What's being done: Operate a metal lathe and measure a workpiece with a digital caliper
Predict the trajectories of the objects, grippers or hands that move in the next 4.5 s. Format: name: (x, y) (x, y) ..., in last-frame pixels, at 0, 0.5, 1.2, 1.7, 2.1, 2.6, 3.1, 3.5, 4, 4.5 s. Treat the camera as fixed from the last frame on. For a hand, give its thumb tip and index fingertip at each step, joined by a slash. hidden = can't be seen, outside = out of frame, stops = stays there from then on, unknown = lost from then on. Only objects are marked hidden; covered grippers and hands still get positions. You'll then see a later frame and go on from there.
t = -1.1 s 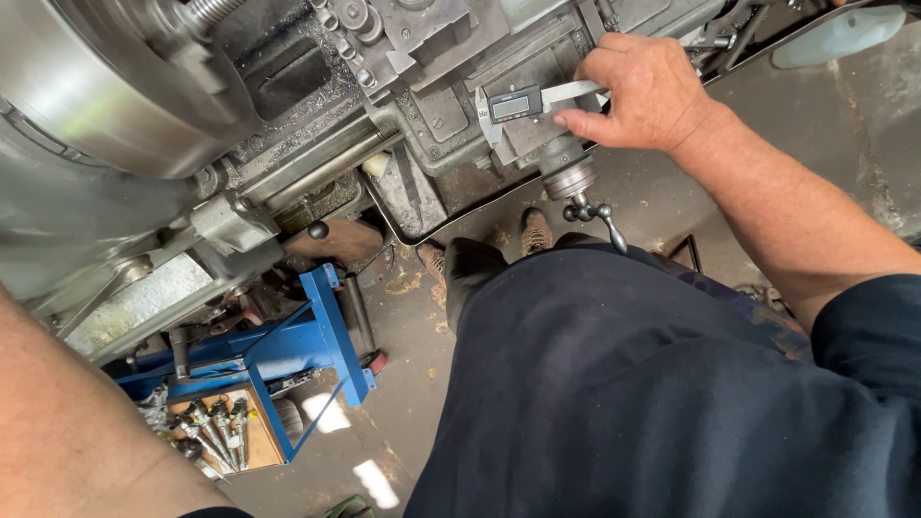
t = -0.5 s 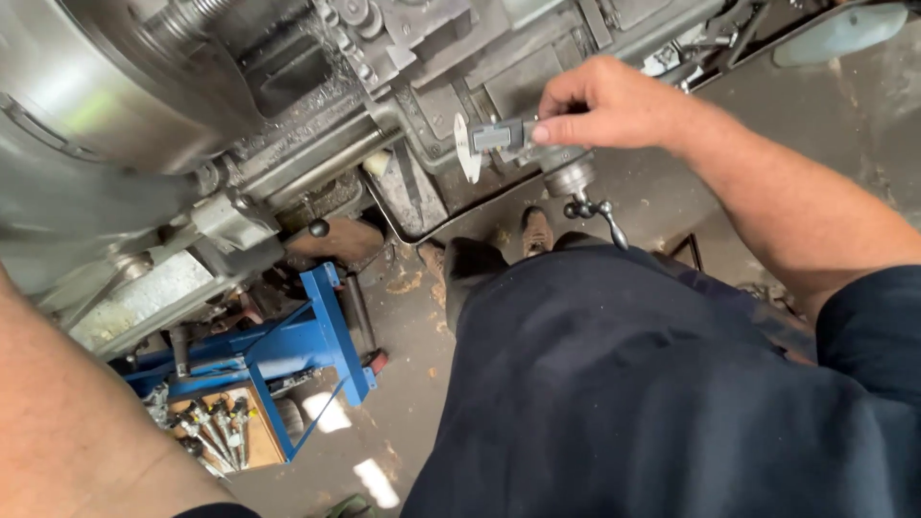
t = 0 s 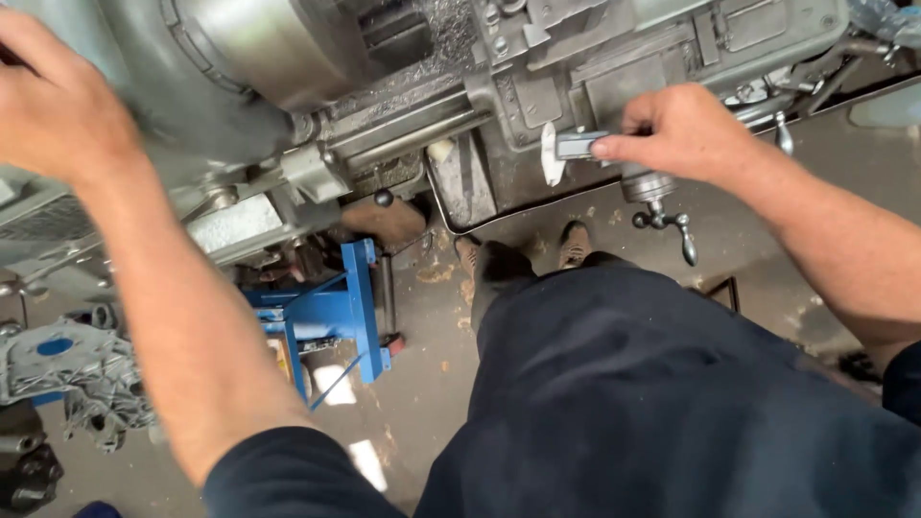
digital caliper: (586, 145) (600, 115) (601, 109) (606, 113) (613, 116) (623, 112) (632, 125) (624, 146) (625, 144) (634, 142)
left hand: outside/(29, 76) (553, 137)/(563, 137) (573, 122)/(582, 128) (573, 122)/(579, 132) (583, 126)/(589, 135) (594, 138)/(567, 110) (623, 139)/(625, 125) (613, 146)/(612, 141) (604, 141)/(610, 134) (615, 134)/(615, 130)
right hand: (594, 152)/(636, 160) (608, 121)/(648, 130) (614, 115)/(642, 126) (630, 108)/(633, 120) (637, 98)/(636, 107) (648, 99)/(649, 109) (642, 113)/(643, 126) (631, 138)/(631, 144) (628, 133)/(631, 148) (644, 129)/(641, 144)

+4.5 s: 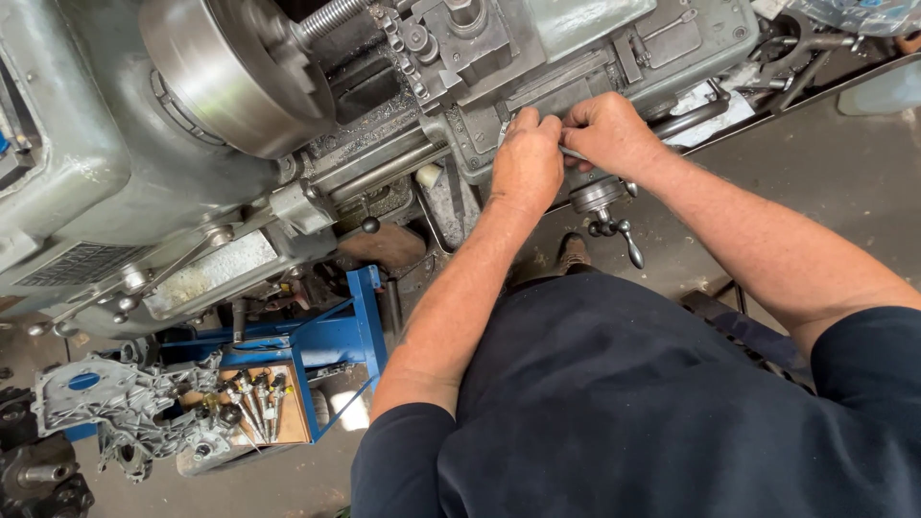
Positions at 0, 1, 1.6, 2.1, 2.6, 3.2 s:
digital caliper: (566, 150) (554, 158) (418, 230) (273, 424) outside outside
left hand: (550, 144)/(550, 141) (536, 156)/(535, 149) (402, 301)/(390, 296) (277, 446)/(274, 458) outside outside
right hand: (569, 137)/(567, 151) (557, 147)/(553, 161) (443, 217)/(447, 223) (273, 407)/(284, 408) (222, 517)/(236, 509) outside

